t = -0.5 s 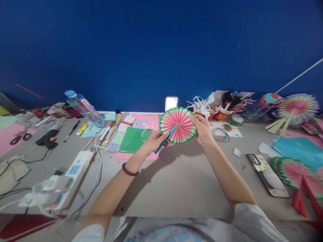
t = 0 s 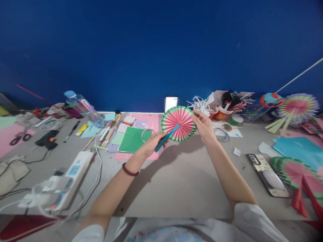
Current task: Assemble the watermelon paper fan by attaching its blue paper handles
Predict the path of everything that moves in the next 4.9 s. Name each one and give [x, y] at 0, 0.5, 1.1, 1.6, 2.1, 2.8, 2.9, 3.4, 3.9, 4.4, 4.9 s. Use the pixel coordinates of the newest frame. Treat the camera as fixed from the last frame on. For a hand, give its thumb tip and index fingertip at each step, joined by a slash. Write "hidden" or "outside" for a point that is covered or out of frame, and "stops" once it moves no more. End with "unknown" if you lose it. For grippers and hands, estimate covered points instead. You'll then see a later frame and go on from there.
watermelon paper fan with blue handles: [179, 125] [178, 131] [176, 146] [174, 147] [173, 145] [172, 134] [172, 132] [172, 132] [165, 126] [155, 120] [154, 120]
left hand: [168, 131]/[168, 138] [172, 135]/[168, 143] [172, 140]/[170, 149] [170, 141]/[169, 151] [165, 145]/[166, 151] unknown
right hand: [191, 115]/[191, 112] [179, 129]/[174, 127] [172, 141]/[173, 140] [172, 142]/[171, 140] [171, 141]/[171, 140] [174, 132]/[174, 136] [173, 132]/[173, 135] [176, 133]/[172, 135] [170, 133]/[171, 136] [165, 139]/[169, 144] [170, 135]/[169, 134]

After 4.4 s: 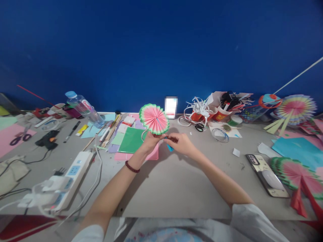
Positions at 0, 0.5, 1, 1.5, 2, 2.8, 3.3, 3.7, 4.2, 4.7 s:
watermelon paper fan with blue handles: [155, 120] [154, 120] [156, 121] [157, 123] [165, 129] [166, 130] [176, 132] [238, 136] [238, 140] [237, 140]
left hand: [166, 135]/[164, 133] [162, 130]/[162, 124] [161, 130]/[159, 124] [164, 132]/[161, 132] [171, 139]/[167, 136] [171, 139]/[168, 140] [176, 144]/[176, 141] [179, 151]/[180, 150] [180, 152]/[182, 153] [160, 140]/[162, 137]
right hand: [165, 139]/[169, 145] [170, 135]/[169, 135] [169, 138]/[167, 136] [168, 142]/[167, 145] [173, 146]/[174, 146] [171, 149]/[173, 150] [189, 146]/[187, 148] [240, 153]/[238, 152] [239, 155]/[242, 155] [217, 150]/[219, 143]

